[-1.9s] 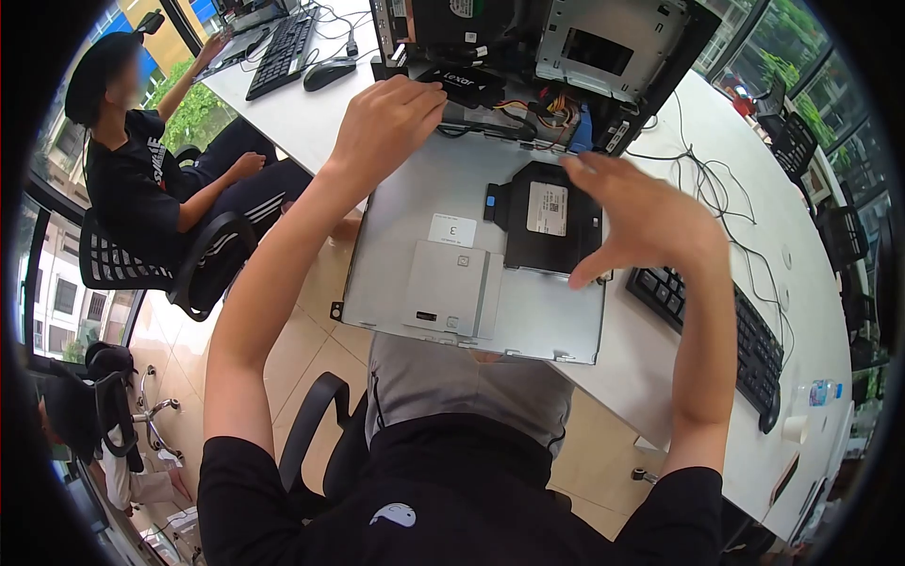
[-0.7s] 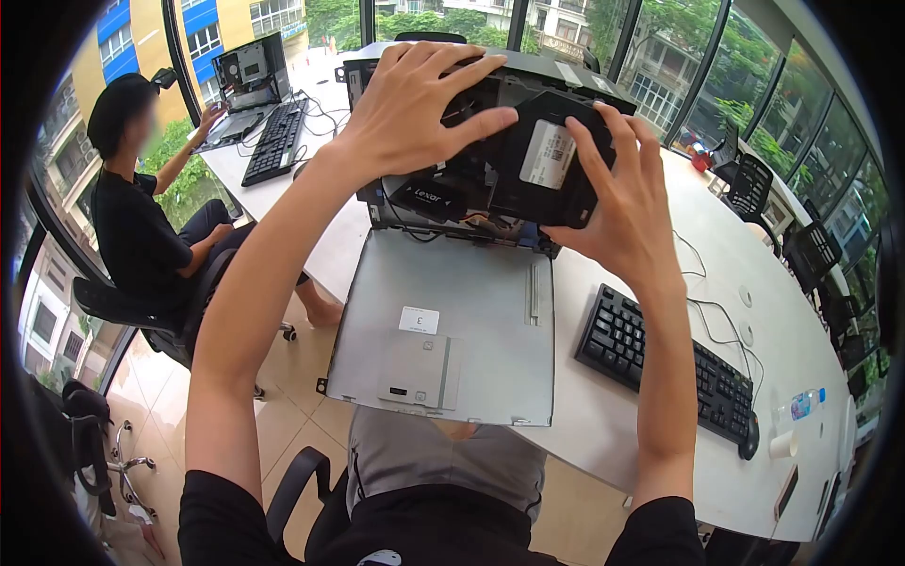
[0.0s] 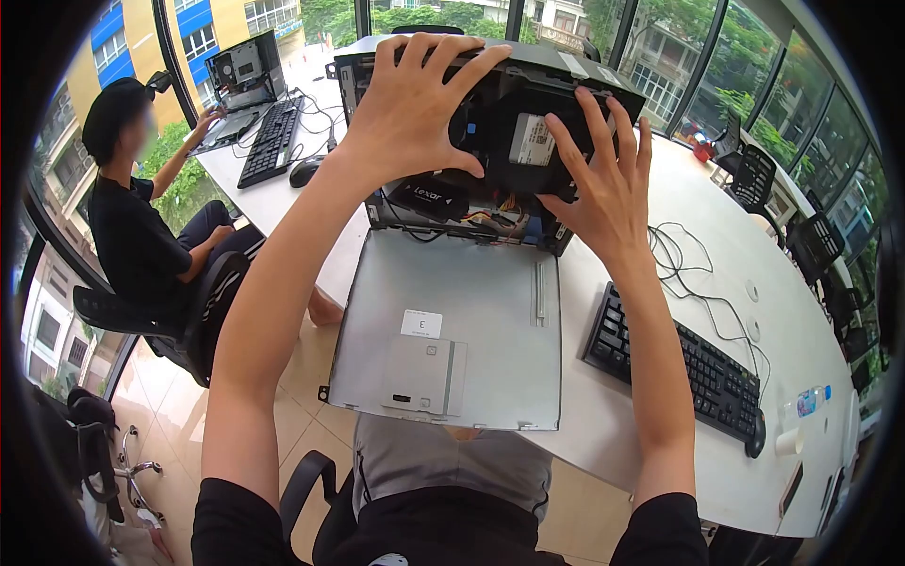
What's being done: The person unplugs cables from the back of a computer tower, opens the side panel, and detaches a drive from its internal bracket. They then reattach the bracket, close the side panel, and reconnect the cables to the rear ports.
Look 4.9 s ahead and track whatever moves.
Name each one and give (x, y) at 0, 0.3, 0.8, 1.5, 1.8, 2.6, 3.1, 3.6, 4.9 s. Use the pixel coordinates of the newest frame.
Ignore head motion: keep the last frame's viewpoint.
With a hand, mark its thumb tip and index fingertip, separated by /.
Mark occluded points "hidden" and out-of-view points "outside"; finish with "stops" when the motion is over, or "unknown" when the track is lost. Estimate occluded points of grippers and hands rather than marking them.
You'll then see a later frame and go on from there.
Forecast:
left hand: (472, 162)/(508, 50) (475, 155)/(509, 52) (488, 152)/(498, 50) (497, 147)/(513, 49) (496, 148)/(517, 54) (501, 144)/(512, 53) (496, 153)/(507, 52) (504, 146)/(499, 49) (473, 199)/(470, 150)
right hand: (548, 197)/(544, 117) (549, 194)/(550, 114) (588, 153)/(624, 104) (628, 136)/(610, 132) (608, 128)/(611, 121) (605, 137)/(612, 121) (591, 166)/(603, 126) (607, 145)/(613, 125) (603, 179)/(607, 157)

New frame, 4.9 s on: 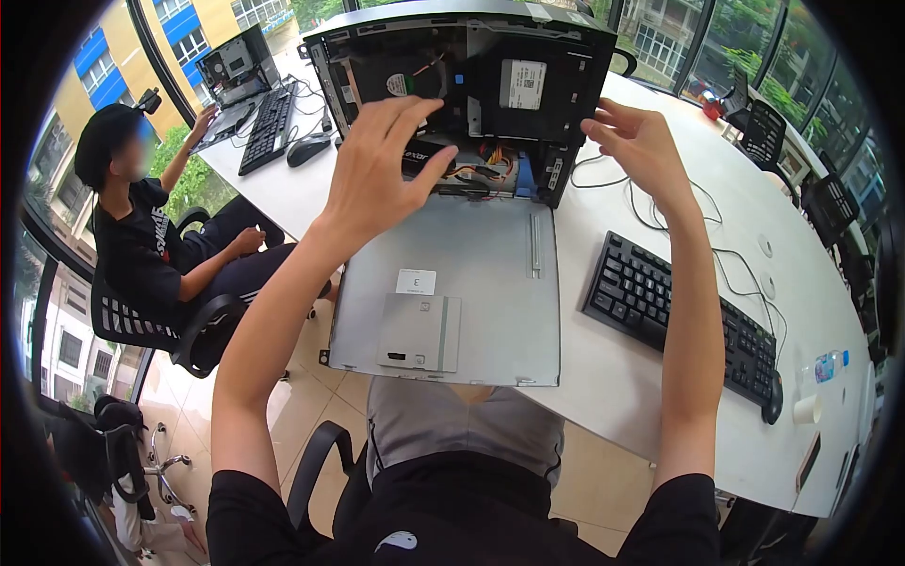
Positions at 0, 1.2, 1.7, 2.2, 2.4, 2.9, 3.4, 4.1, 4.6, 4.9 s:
black optical drive with white label: (530, 88) (530, 88) (529, 87) (529, 87) (529, 87) (527, 87) (526, 87) (512, 91) (486, 100) (455, 92)
left hand: (447, 151)/(438, 104) (486, 78)/(439, 34) (502, 86)/(453, 62) (503, 83)/(458, 61) (501, 82)/(454, 61) (499, 85)/(456, 61) (500, 85)/(457, 59) (473, 90)/(444, 63) (439, 95)/(414, 73) (398, 96)/(373, 79)
right hand: (585, 123)/(591, 102) (575, 114)/(583, 107) (589, 102)/(597, 94) (598, 102)/(596, 96) (598, 103)/(597, 96) (598, 104)/(598, 97) (604, 86)/(611, 76) (601, 87)/(601, 76) (615, 71)/(631, 33) (565, 129)/(554, 106)

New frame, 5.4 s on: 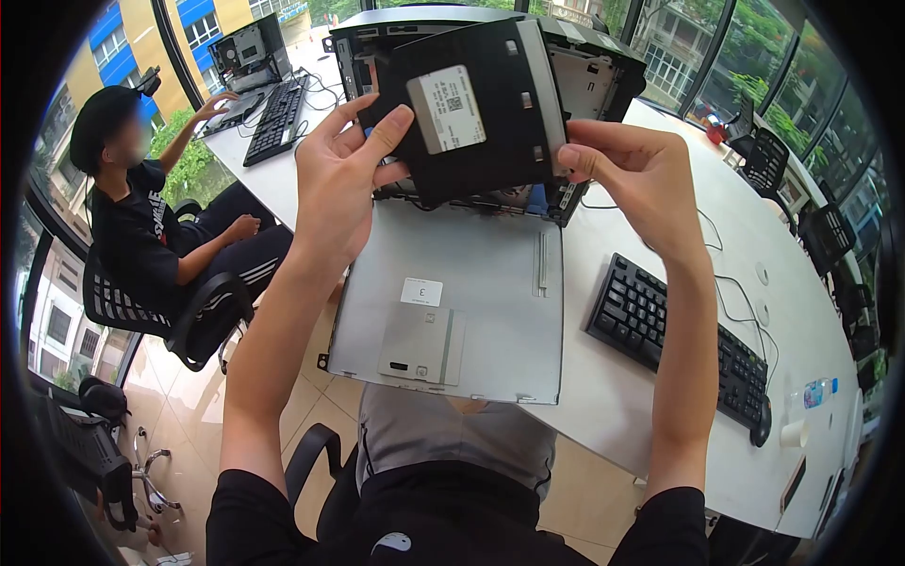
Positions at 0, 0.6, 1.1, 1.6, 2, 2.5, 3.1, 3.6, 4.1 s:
black optical drive with white label: (464, 112) (518, 155) (549, 118) (547, 111) (542, 108) (541, 107) (541, 106) (541, 104) (549, 105)
left hand: (406, 113)/(385, 96) (476, 138)/(453, 112) (479, 80)/(451, 11) (506, 130)/(500, 15) (485, 136)/(505, 17) (478, 133)/(518, 19) (477, 128)/(511, 21) (487, 120)/(510, 19) (491, 130)/(507, 20)
right hand: (562, 158)/(561, 124) (557, 221)/(558, 86) (573, 185)/(583, 76) (567, 169)/(566, 80) (559, 164)/(558, 80) (557, 162)/(557, 80) (556, 162)/(559, 81) (558, 164)/(566, 82) (572, 152)/(588, 81)

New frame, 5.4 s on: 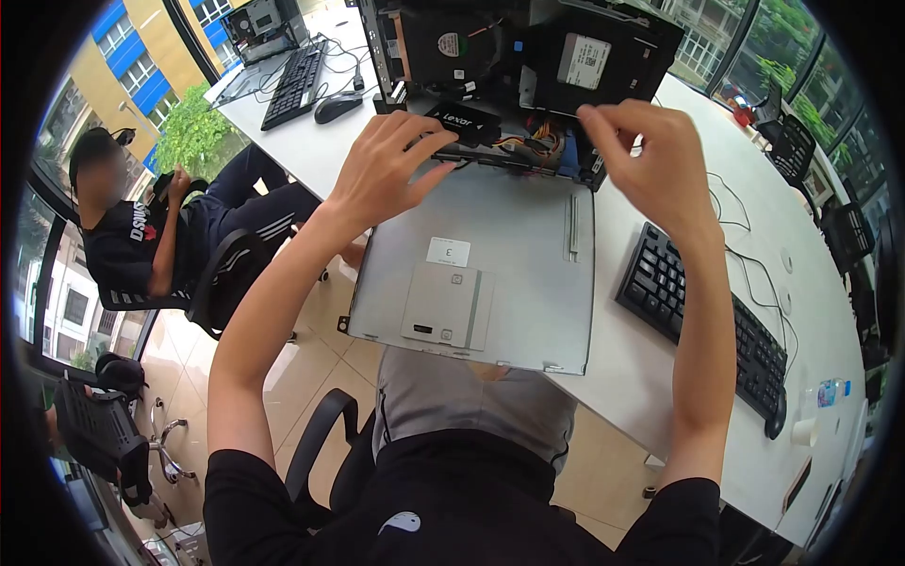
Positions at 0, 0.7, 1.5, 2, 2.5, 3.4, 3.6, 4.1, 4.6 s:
metal computer side panel: (477, 265) (477, 265) (477, 265) (477, 265) (477, 265) (486, 217) (488, 150) (516, 90) (515, 92)
left hand: (446, 166)/(451, 139) (452, 148)/(461, 135) (446, 141)/(453, 124) (405, 259)/(412, 217) (373, 334)/(388, 319) (354, 230)/(350, 200) (343, 143)/(348, 112) outside (356, 3)/(373, 3)
right hand: (591, 120)/(596, 121) (564, 177)/(581, 165) (559, 175)/(571, 165) (580, 255)/(600, 220) (560, 383)/(564, 353) (626, 264)/(646, 236) (661, 175)/(662, 156) (647, 44)/(635, 27) (644, 47)/(634, 27)

